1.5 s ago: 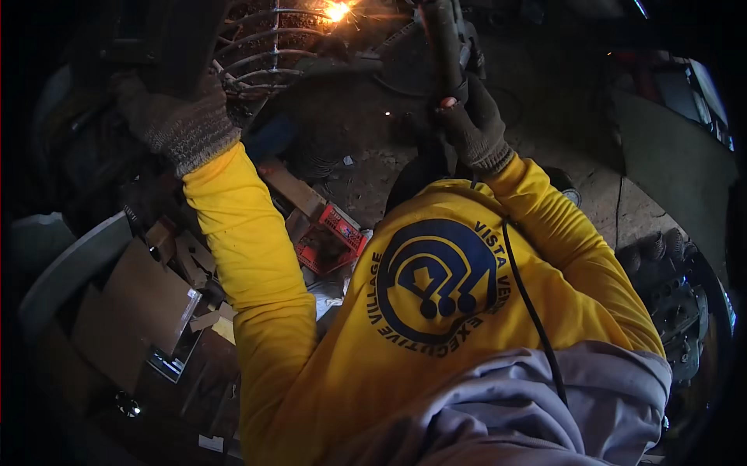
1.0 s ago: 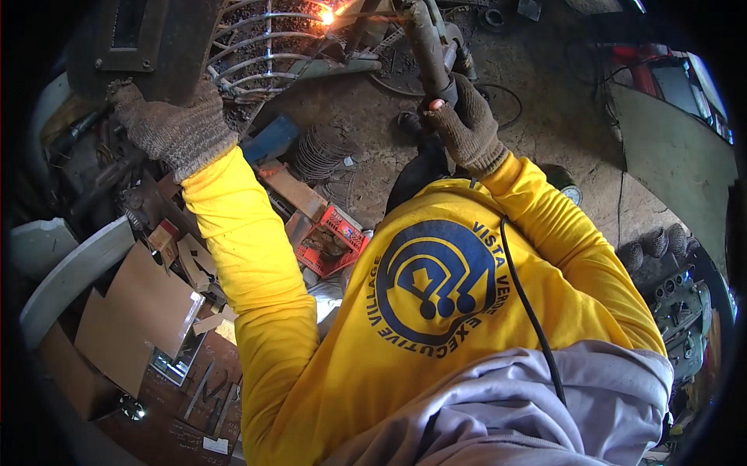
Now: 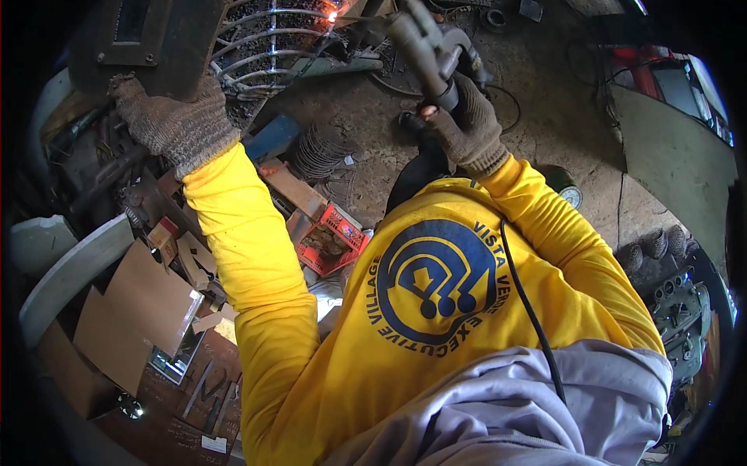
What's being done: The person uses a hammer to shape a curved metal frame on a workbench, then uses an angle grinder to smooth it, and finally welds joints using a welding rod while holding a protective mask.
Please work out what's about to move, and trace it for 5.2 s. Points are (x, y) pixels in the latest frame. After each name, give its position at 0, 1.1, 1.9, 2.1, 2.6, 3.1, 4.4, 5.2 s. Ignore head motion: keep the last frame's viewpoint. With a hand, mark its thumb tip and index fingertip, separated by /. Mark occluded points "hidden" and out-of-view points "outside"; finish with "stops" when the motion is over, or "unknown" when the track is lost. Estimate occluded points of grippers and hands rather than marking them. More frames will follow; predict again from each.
dark handheld welding mask: (140, 29) (146, 31) (148, 21) (152, 16) (153, 26) (163, 35) (197, 141) (267, 111)
electrode holder with welding rod: (432, 61) (451, 62) (448, 65) (450, 67) (446, 73) (443, 79) (450, 81) (477, 57)
left hand: (112, 97)/(135, 48) (144, 64)/(138, 56) (116, 86)/(141, 41) (122, 79)/(148, 32) (182, 35)/(141, 41) (141, 47)/(146, 27) (183, 200)/(174, 174) (212, 198)/(198, 178)
right hand: (424, 110)/(442, 70) (439, 112)/(453, 73) (437, 113)/(453, 83) (438, 119)/(452, 84) (435, 126)/(447, 86) (429, 124)/(447, 84) (437, 115)/(451, 85) (439, 100)/(448, 64)

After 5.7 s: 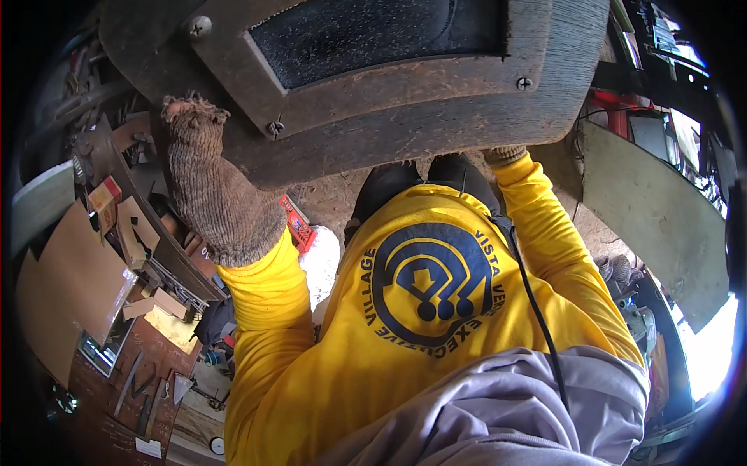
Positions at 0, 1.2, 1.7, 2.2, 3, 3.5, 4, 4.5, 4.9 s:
dark handheld welding mask: (373, 52) (146, 51) (155, 46) (279, 23) (362, 31) (369, 32) (366, 31) (366, 27) (354, 29)
electrode holder with welding rod: hidden (473, 71) (472, 71) (515, 77) hidden hidden hidden hidden hidden
left hand: (217, 144)/(189, 116) (169, 112)/(102, 127) (172, 112)/(111, 123) (164, 112)/(148, 93) (173, 146)/(154, 100) (200, 124)/(180, 98) (203, 119)/(189, 96) (209, 113)/(205, 92) (206, 103)/(189, 92)

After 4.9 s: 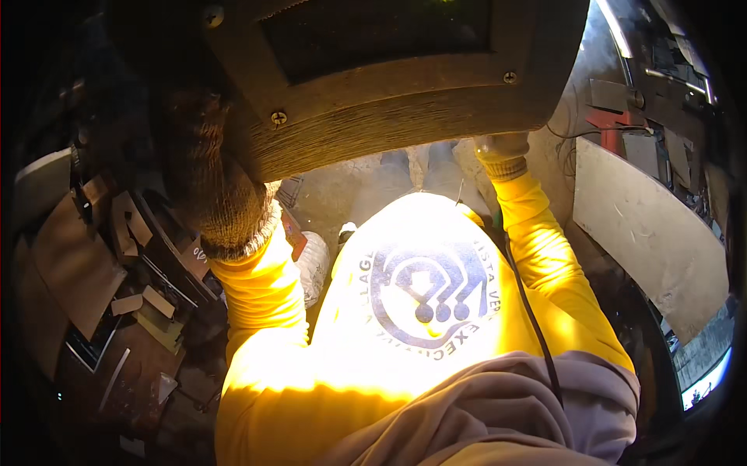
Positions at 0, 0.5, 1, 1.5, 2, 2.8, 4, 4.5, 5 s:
dark handheld welding mask: (373, 47) (146, 43) (156, 50) (175, 44) (183, 42) (238, 28) (343, 40) (181, 47) (263, 41)
electrode holder with welding rod: hidden (532, 65) (516, 55) (461, 77) (456, 81) (467, 76) hidden (486, 64) (469, 63)
left hand: (225, 104)/(209, 91) (186, 82)/(161, 73) (151, 108)/(114, 111) (175, 107)/(126, 109) (185, 93)/(130, 88) (211, 91)/(142, 73) (206, 104)/(177, 87) (165, 110)/(118, 110) (206, 98)/(151, 89)
right hand: (469, 112)/(487, 86) (494, 102)/(513, 77) (491, 104)/(484, 79) (440, 110)/(457, 90) (449, 100)/(465, 76) (453, 94)/(463, 75) (464, 93)/(475, 77) (463, 110)/(475, 82) (444, 105)/(466, 78)

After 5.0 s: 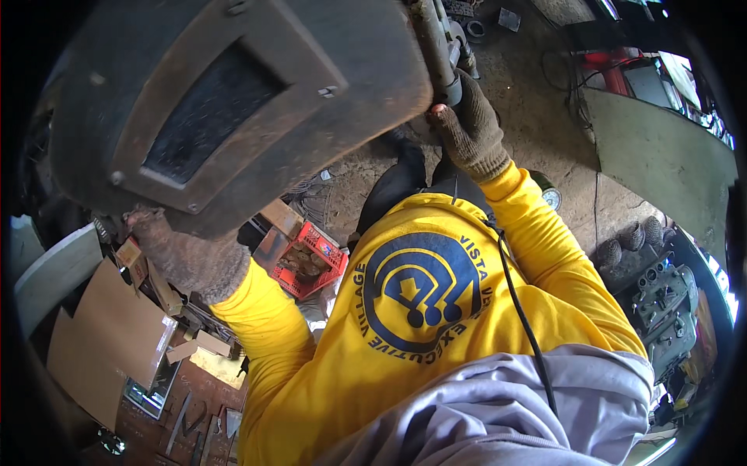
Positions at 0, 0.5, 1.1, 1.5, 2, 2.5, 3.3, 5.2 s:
dark handheld welding mask: (231, 105) (330, 80) (171, 126) (179, 125) (304, 81) (236, 101) (249, 99) (162, 117)
electrode holder with welding rod: (444, 56) (439, 66) (433, 78) (421, 76) (453, 73) (481, 72) (488, 84) (491, 32)
left hand: (198, 175)/(146, 182) (228, 179)/(192, 162) (167, 199)/(127, 212) (177, 192)/(128, 205) (187, 191)/(160, 182) (184, 181)/(138, 185) (207, 177)/(152, 178) (155, 199)/(122, 220)
right hand: (431, 108)/(447, 72) (445, 116)/(452, 97) (430, 113)/(438, 78) (428, 107)/(418, 74) (438, 105)/(436, 82) (440, 107)/(444, 88) (434, 103)/(431, 73) (464, 82)/(488, 48)

